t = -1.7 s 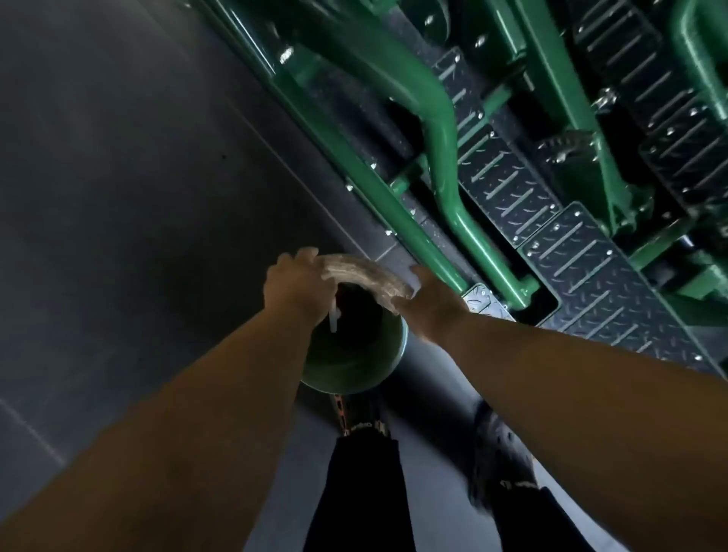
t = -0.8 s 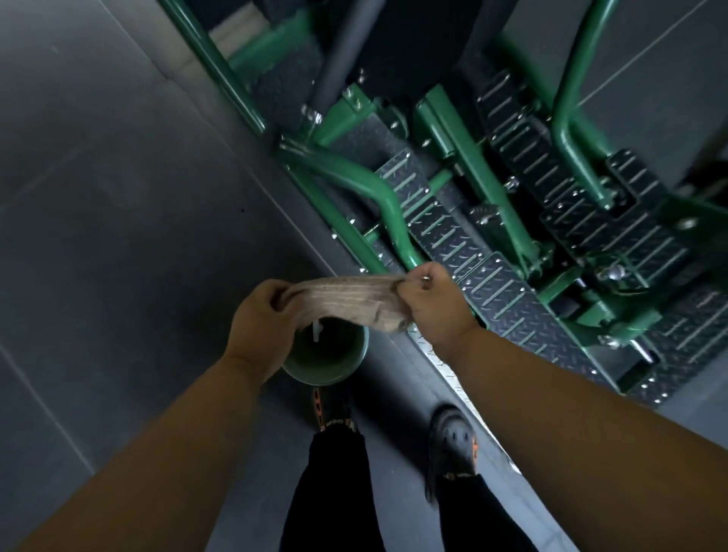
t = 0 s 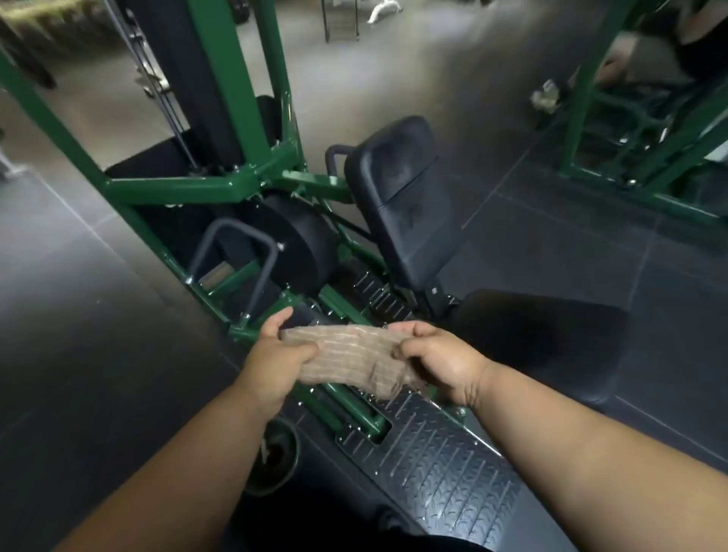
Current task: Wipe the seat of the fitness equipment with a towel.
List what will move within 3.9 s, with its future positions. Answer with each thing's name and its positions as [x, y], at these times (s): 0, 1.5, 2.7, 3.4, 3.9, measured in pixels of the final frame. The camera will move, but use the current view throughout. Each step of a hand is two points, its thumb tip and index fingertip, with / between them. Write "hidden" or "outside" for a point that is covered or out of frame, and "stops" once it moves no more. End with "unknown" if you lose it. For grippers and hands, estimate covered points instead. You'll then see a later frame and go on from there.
beige striped towel: [350, 356] outside [626, 345] [548, 300] [543, 347]
left hand: [320, 348]/[297, 307] outside/[692, 415] [599, 360]/[598, 359] [580, 386]/[574, 391] [581, 391]/[572, 390]
right hand: [394, 356]/[385, 337] outside [620, 319]/[628, 312] [564, 301]/[536, 302] [565, 362]/[532, 362]

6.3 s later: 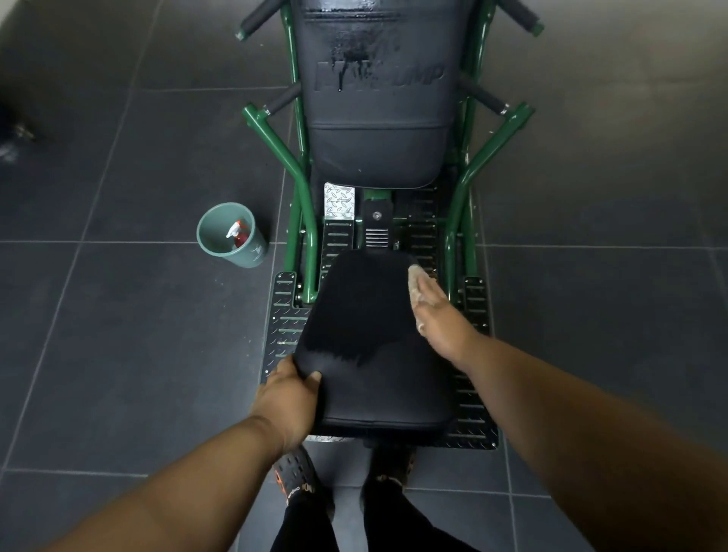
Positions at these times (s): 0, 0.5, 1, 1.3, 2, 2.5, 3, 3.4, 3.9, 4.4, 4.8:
beige striped towel: [416, 285] [412, 284] [443, 333] [420, 274] [421, 293] [368, 247] [396, 249] [335, 254] [336, 268] [326, 262] [307, 345]
left hand: [313, 372]/[300, 360] [313, 371]/[303, 361] [353, 352]/[327, 314] [354, 354]/[336, 322] [356, 356]/[342, 322] [350, 361]/[342, 327] [350, 370]/[345, 332] [349, 373]/[344, 331] [338, 372]/[323, 341] [256, 381]/[261, 365] [202, 358]/[240, 360]
right hand: [414, 309]/[415, 285] [413, 299]/[411, 273] [439, 351]/[433, 327] [419, 283]/[421, 262] [419, 314]/[415, 287] [368, 250]/[369, 250] [407, 259]/[401, 244] [335, 255]/[331, 260] [328, 290]/[316, 277] [304, 286]/[327, 299] [261, 410]/[294, 416]

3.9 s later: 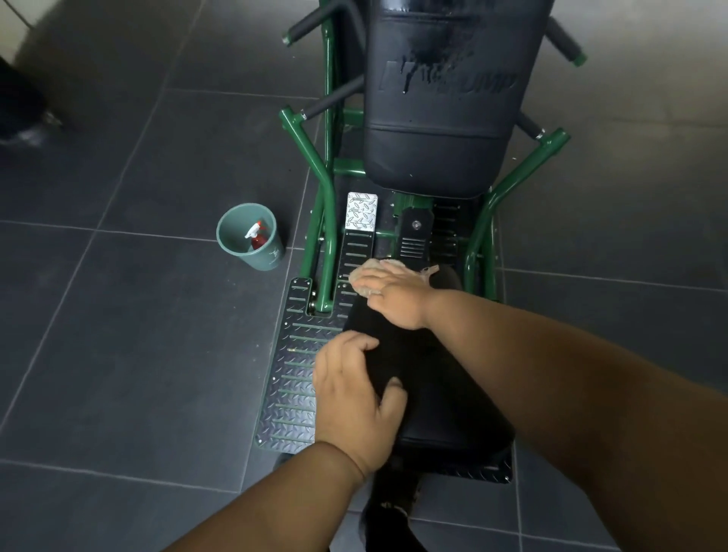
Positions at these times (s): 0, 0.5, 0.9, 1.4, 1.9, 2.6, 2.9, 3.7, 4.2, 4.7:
beige striped towel: [379, 274] [368, 267] [353, 351] [361, 309] [356, 370] [426, 396] [465, 329] [492, 456] [366, 443] [370, 424]
left hand: [390, 382]/[373, 347] [295, 384]/[299, 368] [243, 354]/[276, 361] [249, 383]/[278, 388] [263, 360]/[288, 377] [351, 368]/[347, 375] [353, 376]/[351, 369] [346, 381]/[339, 350] [309, 427]/[319, 396] [339, 462]/[364, 408]
right hand: [370, 296]/[355, 282] [344, 290]/[363, 306] [302, 417]/[331, 426] [318, 347]/[344, 365] [353, 418]/[331, 375] [427, 444]/[410, 391] [462, 350]/[456, 325] [520, 431]/[495, 438] [398, 439]/[369, 415] [378, 466]/[365, 461]

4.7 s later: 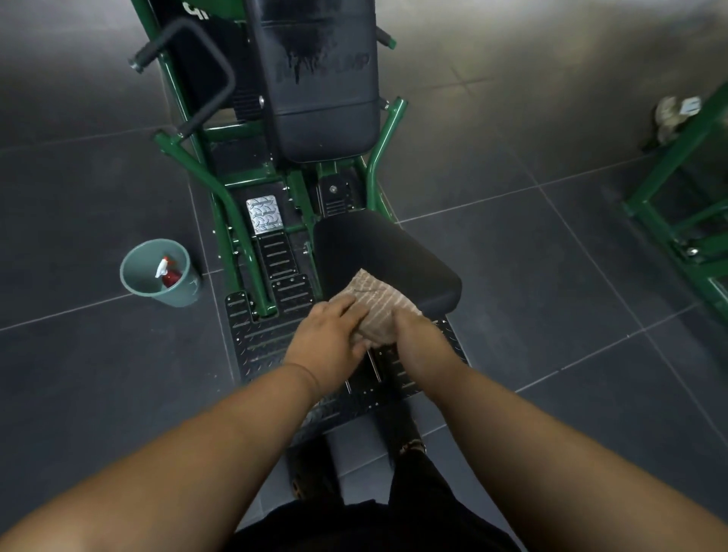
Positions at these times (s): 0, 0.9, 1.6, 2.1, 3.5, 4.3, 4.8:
beige striped towel: [375, 305] [371, 298] [422, 289] [441, 289] [344, 318] [359, 326] [389, 312]
left hand: [366, 342]/[365, 302] [362, 312]/[349, 287] [433, 314]/[408, 272] [445, 329]/[439, 291] [329, 308]/[343, 299] [372, 336]/[326, 302] [404, 322]/[395, 278]
right hand: [394, 320]/[383, 329] [429, 285]/[411, 273] [462, 280]/[445, 280] [471, 304]/[455, 302] [425, 264]/[405, 266] [432, 265]/[408, 268] [446, 247]/[423, 239]

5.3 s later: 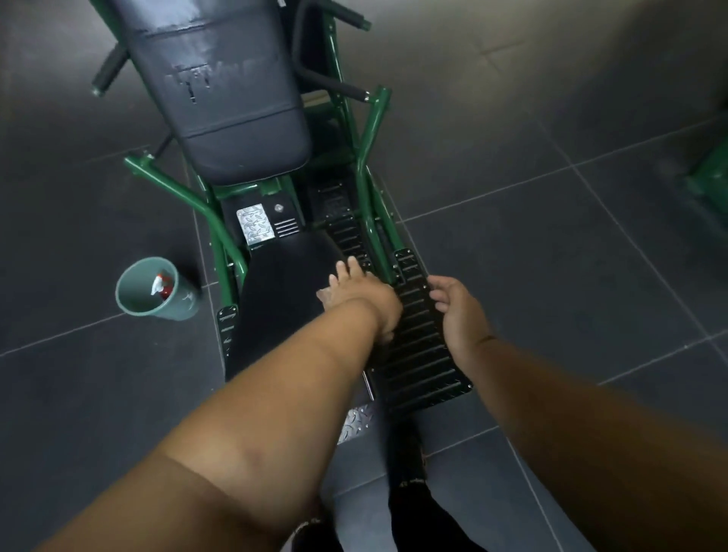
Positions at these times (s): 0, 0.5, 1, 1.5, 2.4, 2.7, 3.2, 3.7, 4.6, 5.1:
beige striped towel: [336, 291] [335, 251] [271, 258] [251, 365] [355, 294] [316, 296] [299, 331] [314, 275] [333, 167] [287, 78]
left hand: [383, 308]/[369, 270] [343, 259]/[334, 237] [268, 246]/[266, 256] [257, 346]/[243, 341] [356, 273]/[356, 272] [293, 276]/[313, 272] [248, 380]/[238, 374] [313, 338]/[271, 365] [333, 267]/[303, 282] [280, 93]/[271, 103]
right hand: [441, 285]/[427, 281] [430, 318]/[409, 310] [368, 293]/[364, 281] [352, 321]/[368, 296] [410, 267]/[388, 258] [333, 285]/[320, 260] [303, 328]/[275, 331] [315, 279]/[298, 282] [331, 152]/[309, 163] [266, 52]/[284, 60]

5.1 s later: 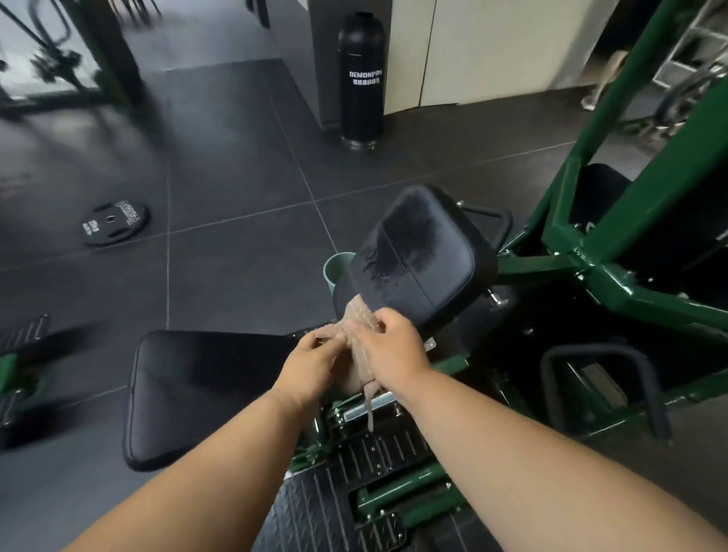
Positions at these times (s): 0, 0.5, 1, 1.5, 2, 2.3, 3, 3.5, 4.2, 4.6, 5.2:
beige striped towel: [357, 341] [402, 269] [406, 227] [434, 217] [473, 219] [471, 243] [417, 181] [469, 249] [401, 212] [405, 237] [427, 178]
left hand: [344, 337]/[343, 331] [418, 288]/[425, 258] [423, 228]/[421, 220] [449, 234]/[442, 203] [493, 246]/[483, 255] [479, 296]/[493, 277] [420, 183]/[425, 174] [471, 309]/[492, 292] [424, 210]/[410, 195] [422, 250]/[409, 226] [424, 165]/[430, 184]
right hand: [349, 318]/[364, 335] [424, 278]/[415, 254] [475, 223]/[467, 215] [493, 241]/[490, 223] [528, 258]/[519, 245] [547, 257]/[530, 241] [529, 276]/[509, 270] [537, 234]/[514, 217] [473, 221]/[455, 198] [448, 230]/[442, 204] [456, 234]/[448, 203]

